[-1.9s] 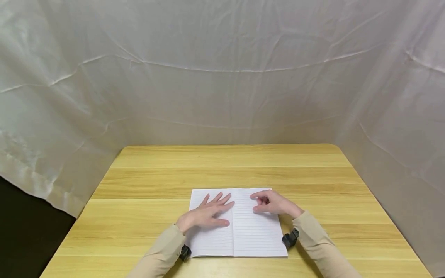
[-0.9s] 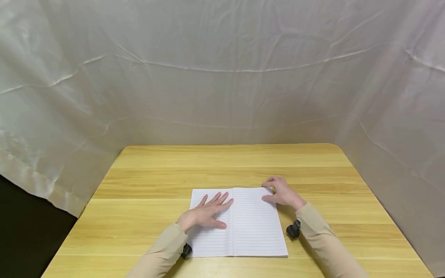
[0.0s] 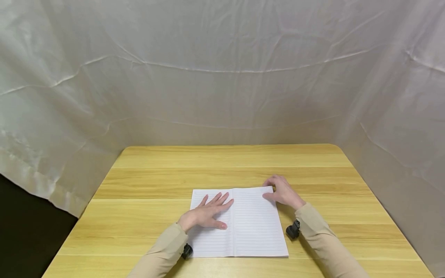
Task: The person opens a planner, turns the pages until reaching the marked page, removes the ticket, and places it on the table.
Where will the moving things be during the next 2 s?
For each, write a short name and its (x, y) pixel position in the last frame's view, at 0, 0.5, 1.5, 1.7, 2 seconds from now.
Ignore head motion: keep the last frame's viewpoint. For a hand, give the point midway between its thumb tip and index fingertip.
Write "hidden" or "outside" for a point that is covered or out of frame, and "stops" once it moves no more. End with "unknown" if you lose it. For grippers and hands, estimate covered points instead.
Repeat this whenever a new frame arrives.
right hand: (265, 192) (265, 191) (257, 192) (252, 196) unknown

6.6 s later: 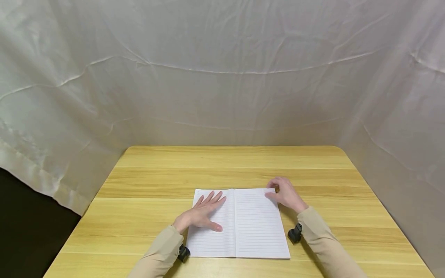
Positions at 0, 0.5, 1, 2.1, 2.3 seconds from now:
right hand: (267, 192) (267, 191) (266, 189) (253, 198) unknown

